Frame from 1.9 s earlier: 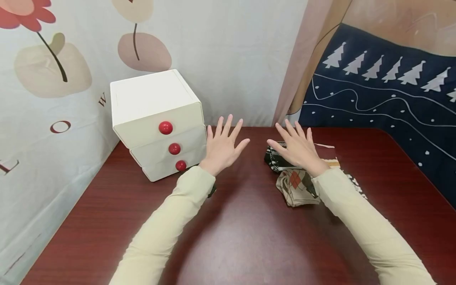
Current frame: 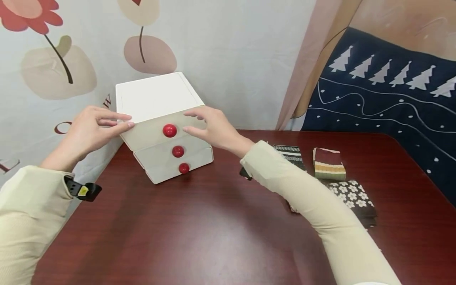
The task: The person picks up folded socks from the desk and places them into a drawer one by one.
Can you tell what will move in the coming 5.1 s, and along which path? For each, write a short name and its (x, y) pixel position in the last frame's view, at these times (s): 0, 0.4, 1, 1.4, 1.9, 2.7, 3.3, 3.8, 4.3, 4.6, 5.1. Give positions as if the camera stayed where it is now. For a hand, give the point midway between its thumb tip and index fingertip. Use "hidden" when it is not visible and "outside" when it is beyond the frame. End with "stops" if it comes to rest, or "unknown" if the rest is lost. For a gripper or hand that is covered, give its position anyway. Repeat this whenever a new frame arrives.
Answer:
cream drawer with red knob: (170, 131) (169, 130) (171, 136) (179, 153) (192, 178) (193, 186) stops
brown floral folded socks: (354, 201) (354, 201) (354, 201) (354, 201) (354, 201) (354, 201) (354, 201) (354, 201) (364, 207) (363, 209) (369, 215)
right hand: (177, 122) (160, 131) (163, 137) (169, 157) (183, 184) (229, 185) (338, 177) (348, 185) (347, 187) (351, 189) (353, 194)

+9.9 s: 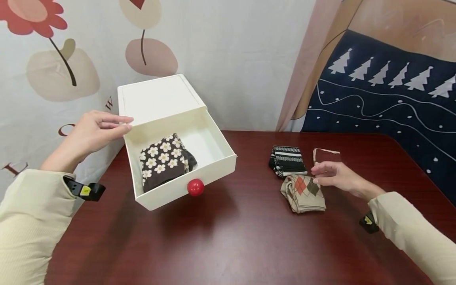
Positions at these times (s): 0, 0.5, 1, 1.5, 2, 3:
beige argyle folded socks: (304, 193) (303, 192) (300, 195) (300, 197) (302, 196) (269, 127)
right hand: (307, 176) (302, 182) (301, 185) (300, 189) (300, 185) (271, 110)

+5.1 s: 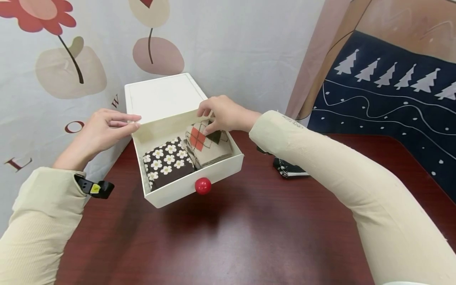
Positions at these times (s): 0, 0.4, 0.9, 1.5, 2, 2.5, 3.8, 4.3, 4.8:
cream drawer with red knob: (203, 185) (203, 185) (203, 185) (203, 186) (199, 178) (191, 158) (179, 130) stops
cream drawer with red knob: hidden hidden hidden hidden hidden hidden (184, 151) (186, 154) (195, 177)
right hand: (194, 126) (200, 112) (214, 151) (199, 187) (192, 181) (183, 159) (178, 146) (178, 154) (187, 178)

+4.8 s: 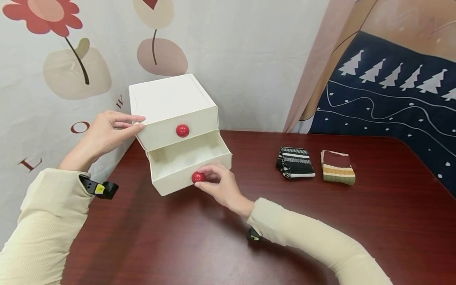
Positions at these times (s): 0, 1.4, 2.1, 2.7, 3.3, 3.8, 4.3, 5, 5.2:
cream drawer with red knob: (198, 177) (205, 198) stops
maroon and mustard striped folded socks: (338, 167) (338, 167) (338, 167) (338, 167) (339, 166) (338, 167) (339, 169) (341, 165) (339, 154)
right hand: (189, 179) (265, 183) (335, 144) (338, 150) (332, 155) (333, 158) (331, 160) (339, 153) (338, 143)

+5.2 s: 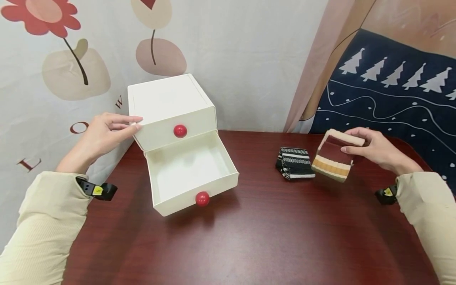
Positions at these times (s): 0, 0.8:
maroon and mustard striped folded socks: (336, 155) (266, 134)
right hand: (338, 143) (260, 119)

